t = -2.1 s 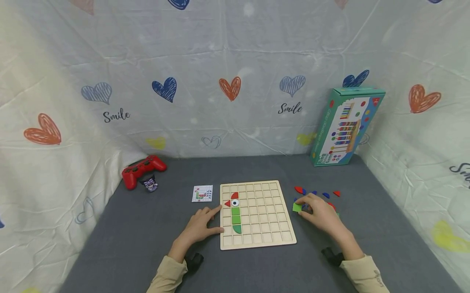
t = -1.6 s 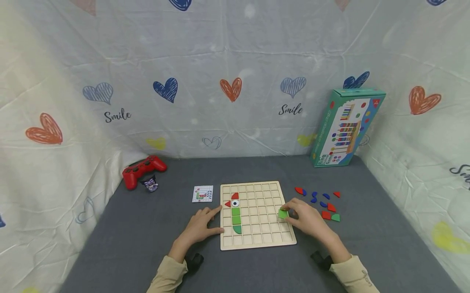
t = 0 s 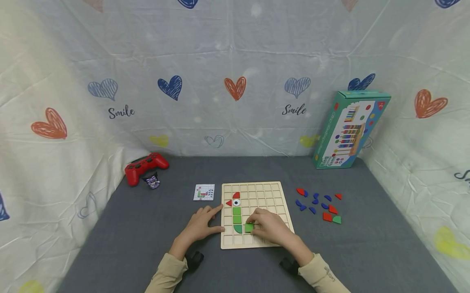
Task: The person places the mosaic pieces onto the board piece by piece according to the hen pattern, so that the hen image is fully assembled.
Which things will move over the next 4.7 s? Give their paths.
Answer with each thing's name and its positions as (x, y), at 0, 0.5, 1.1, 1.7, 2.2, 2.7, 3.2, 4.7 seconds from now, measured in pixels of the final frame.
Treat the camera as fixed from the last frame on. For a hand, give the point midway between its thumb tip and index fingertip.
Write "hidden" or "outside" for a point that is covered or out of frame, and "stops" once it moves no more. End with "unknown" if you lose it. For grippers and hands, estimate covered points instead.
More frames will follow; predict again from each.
right hand: (247, 228) (246, 229) (248, 230) (258, 227) (273, 223) (292, 221) (315, 220) (336, 228)

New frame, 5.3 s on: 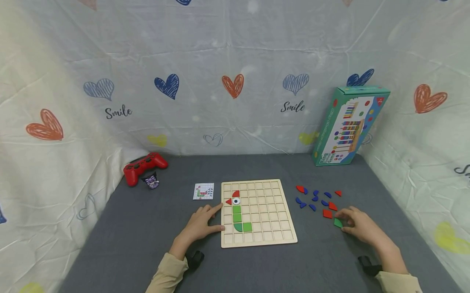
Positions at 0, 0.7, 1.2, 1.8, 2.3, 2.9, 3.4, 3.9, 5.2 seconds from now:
green quarter-circle mosaic piece: (339, 222) (337, 223) (337, 225) (334, 229) (324, 226) (305, 222) (293, 222) (282, 223) (268, 229)
right hand: (337, 226) (335, 227) (333, 230) (328, 233) (319, 228) (301, 225) (288, 225) (277, 227) (265, 232)

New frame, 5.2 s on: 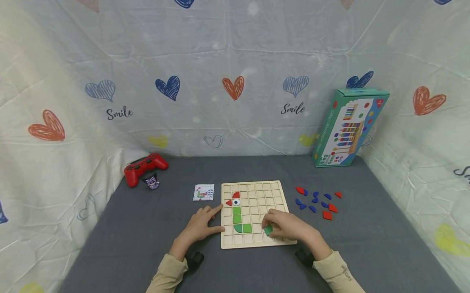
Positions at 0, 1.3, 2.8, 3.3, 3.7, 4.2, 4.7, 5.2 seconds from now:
green quarter-circle mosaic piece: (268, 230) (257, 228) stops
right hand: (265, 233) (253, 228) (286, 213) (304, 209) (314, 206) (329, 202) (339, 200) (341, 198)

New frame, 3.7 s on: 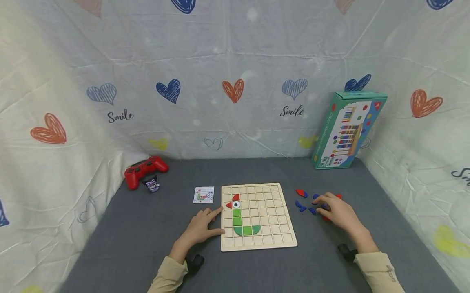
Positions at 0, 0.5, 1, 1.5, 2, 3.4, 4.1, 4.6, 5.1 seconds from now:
red triangle mosaic piece: (339, 196) (339, 196) (339, 196) (339, 197) (338, 197) (316, 198) (299, 200) (285, 207) (270, 213)
right hand: (314, 208) (329, 204) (339, 201) (341, 200) (339, 199) (316, 200) (299, 204) (285, 208) (269, 214)

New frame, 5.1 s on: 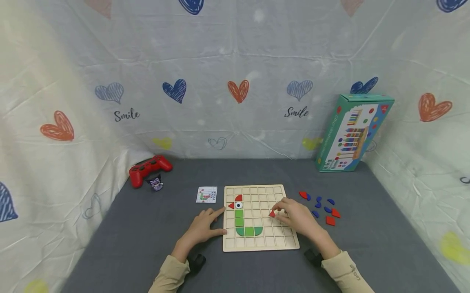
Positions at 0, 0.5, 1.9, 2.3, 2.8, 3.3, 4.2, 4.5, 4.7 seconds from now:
red triangle mosaic piece: (272, 214) (260, 221) (250, 243) stops
right hand: (272, 216) (259, 223) (250, 245) (251, 243) (255, 236) (269, 222) (294, 203) (299, 201) (301, 200)

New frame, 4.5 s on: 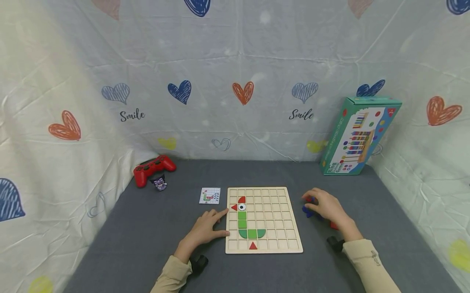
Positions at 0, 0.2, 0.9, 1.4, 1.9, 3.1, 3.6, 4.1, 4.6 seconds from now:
red quarter-circle mosaic piece: (307, 199) (308, 198) (307, 197) (303, 197) (295, 200) (276, 209) (267, 212) (261, 216) (254, 222)
right hand: (303, 203) (305, 202) (306, 200) (302, 199) (292, 202) (273, 211) (264, 214) (258, 218) (251, 224)

